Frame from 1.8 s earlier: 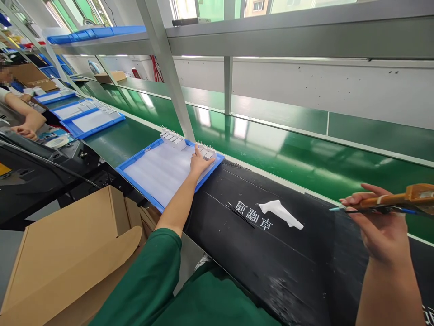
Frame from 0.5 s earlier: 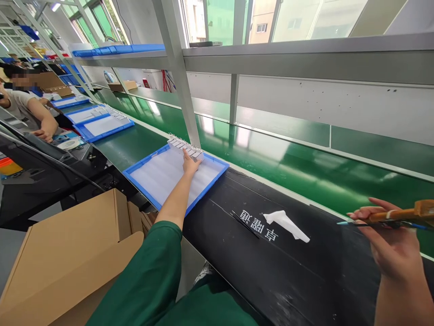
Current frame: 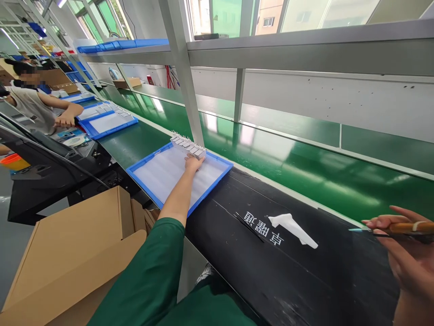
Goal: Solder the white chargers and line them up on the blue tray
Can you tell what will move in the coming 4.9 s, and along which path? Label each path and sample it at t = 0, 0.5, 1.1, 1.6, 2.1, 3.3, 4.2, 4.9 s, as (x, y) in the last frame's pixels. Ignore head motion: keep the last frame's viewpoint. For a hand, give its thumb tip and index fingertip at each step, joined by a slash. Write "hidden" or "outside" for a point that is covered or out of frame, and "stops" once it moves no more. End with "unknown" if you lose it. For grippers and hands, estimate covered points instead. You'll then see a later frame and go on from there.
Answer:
orange hanging soldering tool: (407, 228) (401, 227) (402, 225) outside outside outside stops
white tissue: (293, 228) (293, 228) (293, 228) (293, 228) (293, 228) (295, 229) (302, 235) (301, 234)
left hand: (204, 158)/(187, 154) (204, 159)/(189, 155) (205, 160)/(191, 157) (206, 161)/(193, 159) (233, 167)/(229, 162) (293, 242)/(293, 244) stops
right hand: (367, 232)/(390, 210) (367, 231)/(392, 209) (369, 231)/(394, 209) (372, 230)/(387, 212) (385, 230)/(394, 210) (300, 245)/(297, 228) (300, 252)/(292, 232) (300, 254)/(292, 231)

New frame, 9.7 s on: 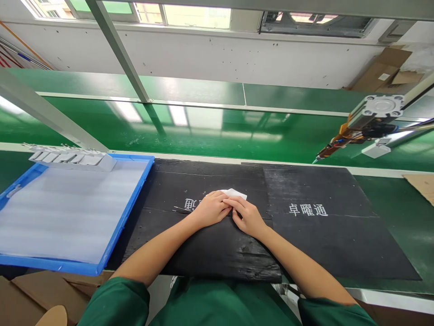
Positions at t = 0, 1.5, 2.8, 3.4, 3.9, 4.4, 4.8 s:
white plug charger: (376, 149) (376, 149) (376, 149) hidden hidden (289, 133) (249, 187)
white tissue: (234, 194) (234, 193) (236, 192) (227, 193) (230, 193) (233, 193) (226, 198)
left hand: (231, 206)/(230, 206) (230, 207)/(230, 207) (225, 204)/(224, 203) (259, 159)/(257, 153) (301, 150)/(300, 143) (268, 145)/(263, 130) (226, 191)/(233, 174)

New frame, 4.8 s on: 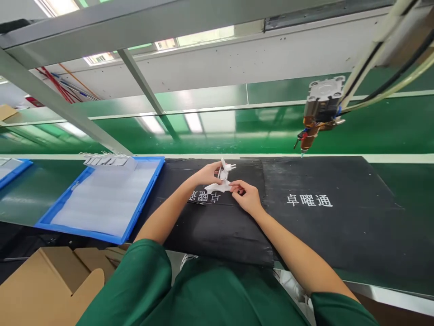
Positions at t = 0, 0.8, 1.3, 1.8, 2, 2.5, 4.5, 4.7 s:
orange hanging soldering tool: (310, 131) (310, 131) (310, 131) (310, 131) (310, 131) (280, 131) hidden hidden
white plug charger: (224, 171) (208, 184) (204, 182) (190, 181) (190, 184) (197, 184) (193, 187) (194, 187)
left hand: (222, 183)/(229, 167) (228, 196)/(220, 180) (230, 196)/(222, 172) (221, 189)/(222, 177) (220, 191)/(222, 183) (224, 190)/(225, 180) (226, 192)/(224, 178) (227, 192)/(225, 179)
right hand: (236, 193)/(228, 187) (227, 196)/(226, 180) (228, 195)/(230, 179) (255, 182)/(260, 167) (322, 152)/(333, 138) (263, 154)/(270, 134) unknown

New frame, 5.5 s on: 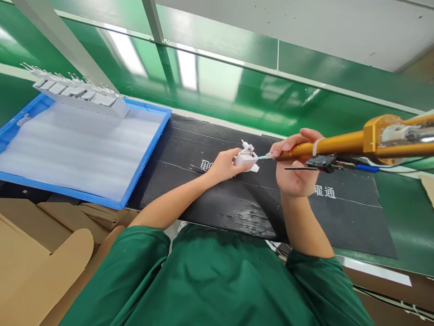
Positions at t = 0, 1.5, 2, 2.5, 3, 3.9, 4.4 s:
orange hanging soldering tool: (353, 143) (378, 147) (375, 147) stops
white plug charger: (245, 157) (253, 172) (259, 172) (260, 176) (260, 177) (259, 176) (259, 174)
left hand: (251, 165)/(248, 157) (254, 183)/(252, 172) (248, 180)/(261, 168) (255, 185)/(256, 177) (256, 187)/(255, 177) (254, 182)/(249, 170) (252, 179)/(249, 168)
right hand: (296, 166)/(300, 136) (328, 163)/(336, 152) (331, 163)/(341, 147) (330, 164)/(340, 147) stops

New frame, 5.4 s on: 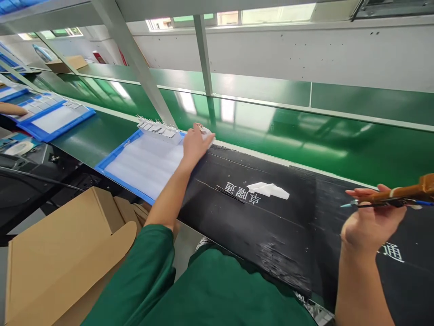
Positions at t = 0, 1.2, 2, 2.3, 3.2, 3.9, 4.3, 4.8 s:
orange hanging soldering tool: (403, 194) (393, 195) (411, 189) (425, 182) outside stops
white plug charger: (205, 133) (176, 136) stops
left hand: (212, 137)/(202, 130) (183, 144)/(158, 136) unknown

